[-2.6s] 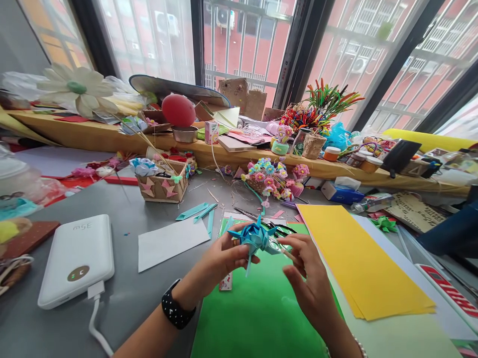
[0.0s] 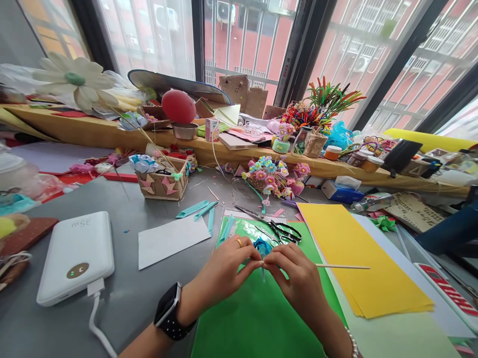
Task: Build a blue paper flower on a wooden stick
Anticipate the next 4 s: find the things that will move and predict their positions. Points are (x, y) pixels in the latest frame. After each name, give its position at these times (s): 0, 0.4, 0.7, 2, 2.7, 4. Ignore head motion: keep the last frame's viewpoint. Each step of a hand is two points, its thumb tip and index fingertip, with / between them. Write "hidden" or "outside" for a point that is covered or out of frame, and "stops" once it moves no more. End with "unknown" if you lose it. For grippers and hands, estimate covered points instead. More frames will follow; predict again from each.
wooden stick: (317, 266) (318, 271) (320, 275) (312, 271) (312, 269) (319, 284)
left hand: (261, 264)/(261, 267) (260, 262)/(260, 267) (260, 261)/(261, 266) (254, 266)/(257, 266) (252, 257)/(255, 261) (255, 259)/(258, 265)

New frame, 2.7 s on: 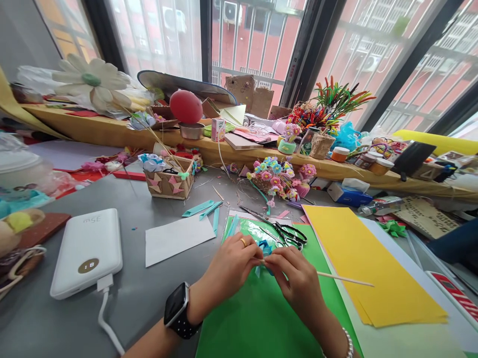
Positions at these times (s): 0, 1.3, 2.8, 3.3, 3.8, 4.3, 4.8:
wooden stick: (319, 273) (326, 288) (332, 299) (306, 271) (304, 270) (317, 276) (314, 277)
left hand: (258, 258)/(261, 263) (260, 261)/(263, 266) (263, 262)/(264, 268) (268, 264)/(252, 216) (270, 265)/(255, 222) (274, 264)/(257, 231) (276, 260)/(258, 230)
right hand: (270, 261)/(264, 263) (268, 259)/(271, 269) (269, 266)/(268, 274) (277, 260)/(274, 268) (280, 261)/(275, 266) stops

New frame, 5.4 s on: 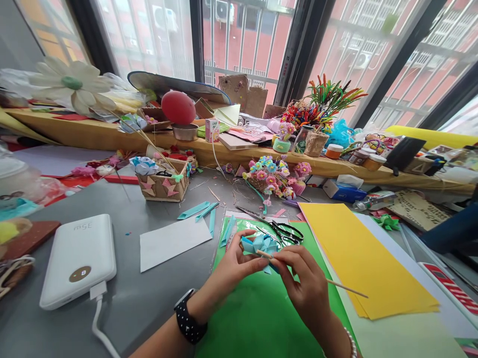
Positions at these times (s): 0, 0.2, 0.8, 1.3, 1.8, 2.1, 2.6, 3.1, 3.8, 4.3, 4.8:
blue paper flower: (261, 245) (260, 244) (265, 240) (267, 243) (270, 244) (267, 246) (266, 249) (267, 253) (258, 241) (262, 244) (263, 240)
wooden stick: (312, 274) (305, 269) (306, 272) (304, 272) (299, 270) (301, 274) (297, 279) (296, 283) (306, 280) (302, 282) (302, 276)
left hand: (269, 259)/(256, 233) (266, 256)/(253, 230) (266, 255)/(245, 220) (275, 266)/(271, 270) (278, 269)/(266, 268) (272, 270)/(254, 224) (273, 270)/(266, 235) (272, 274)/(267, 243) (260, 257)/(259, 229) (258, 245)/(261, 249) (258, 243)/(259, 248)
right hand: (277, 260)/(271, 260) (274, 262)/(272, 257) (285, 262)/(277, 261) (281, 263)/(276, 264) (285, 260)/(281, 265) (281, 263)/(276, 268) (279, 266)/(274, 271) (279, 269)/(275, 273) (280, 268)/(282, 261) (280, 269)/(274, 261) (282, 265)/(278, 258)

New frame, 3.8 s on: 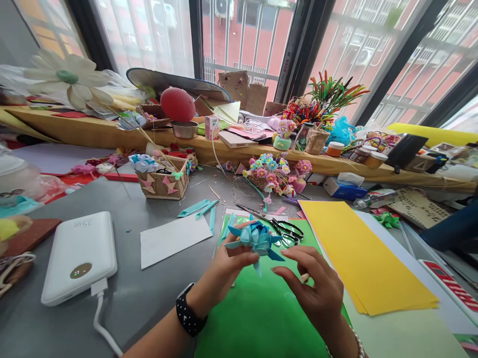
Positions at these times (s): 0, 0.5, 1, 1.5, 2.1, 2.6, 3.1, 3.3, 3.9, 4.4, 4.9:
blue paper flower: (258, 239) (262, 241) (263, 237) (259, 235) (260, 233) (263, 234) (266, 238) (266, 239) (268, 249) (268, 251) (265, 259)
wooden stick: (306, 277) (302, 279) (302, 273) (297, 270) (296, 270) (298, 269) (304, 270) (305, 272) (307, 273) (303, 272) (298, 274)
left hand: (260, 255)/(259, 226) (258, 242)/(261, 246) (258, 240)/(259, 245) (258, 239)/(254, 237) (249, 236)/(248, 227) (253, 239)/(249, 223) (252, 243)/(249, 249) (251, 243)/(249, 238) (259, 239)/(253, 246) (238, 231)/(246, 227) (261, 253)/(267, 251)
right hand: (280, 266)/(282, 258) (279, 266)/(274, 259) (282, 262)/(278, 256) (278, 259)/(274, 250) (280, 256)/(276, 256) (285, 255)/(277, 248) (290, 255)/(283, 252) (289, 254)/(283, 253) (286, 255)/(283, 239) (282, 256)/(276, 247) (277, 260)/(267, 249)

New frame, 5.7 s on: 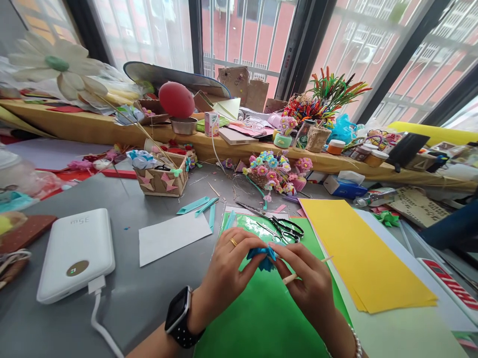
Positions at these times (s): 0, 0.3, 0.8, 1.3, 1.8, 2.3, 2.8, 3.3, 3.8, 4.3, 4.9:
blue paper flower: (266, 259) (266, 259) (261, 282) (267, 300) (265, 299) (269, 298) (268, 301) (269, 299) (269, 298) (269, 289) (267, 288)
wooden stick: (302, 272) (302, 273) (299, 270) (296, 276) (294, 277) (296, 277) (296, 279) (297, 277) (297, 278) (299, 272) (298, 274)
left hand: (261, 252)/(266, 250) (261, 253)/(267, 253) (259, 272)/(264, 269) (270, 280)/(265, 273) (268, 280)/(264, 273) (267, 279)/(269, 273) (269, 279)/(268, 275) (269, 279)/(268, 275) (268, 277)/(267, 274) (264, 273)/(258, 273) (262, 270)/(256, 271)
right hand: (278, 259)/(268, 245) (278, 259)/(268, 247) (272, 267)/(270, 271) (270, 272)/(274, 277) (269, 278)/(271, 279) (272, 277)/(274, 278) (272, 277)/(276, 280) (273, 276)/(276, 279) (276, 276)/(276, 279) (274, 267)/(271, 272) (273, 266)/(268, 269)

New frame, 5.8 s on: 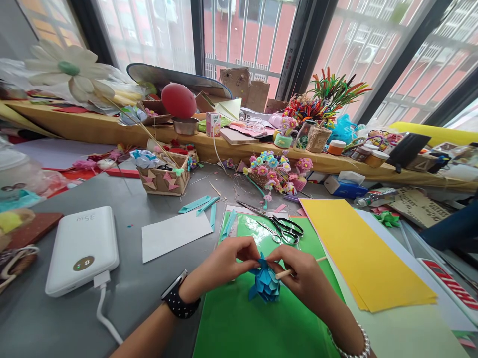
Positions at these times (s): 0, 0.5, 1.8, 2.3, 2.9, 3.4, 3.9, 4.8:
blue paper flower: (266, 282) (267, 282) (268, 282) (269, 284) (269, 282) (271, 285) (274, 294) (264, 239)
wooden stick: (295, 271) (295, 269) (296, 270) (296, 271) (297, 268) (298, 270) (306, 281) (303, 270)
left hand: (261, 266)/(256, 265) (261, 267)/(258, 266) (263, 266)/(263, 264) (261, 268)/(260, 269) (260, 264)/(260, 268) (262, 265)/(261, 270) (268, 261)/(267, 259) (255, 255)/(265, 255)
right hand: (274, 262)/(269, 268) (274, 263)/(270, 269) (277, 263)/(273, 269) (276, 265)/(272, 270) (273, 263)/(267, 265) (271, 261)/(268, 266) (278, 265)/(273, 270) (278, 255)/(276, 255)

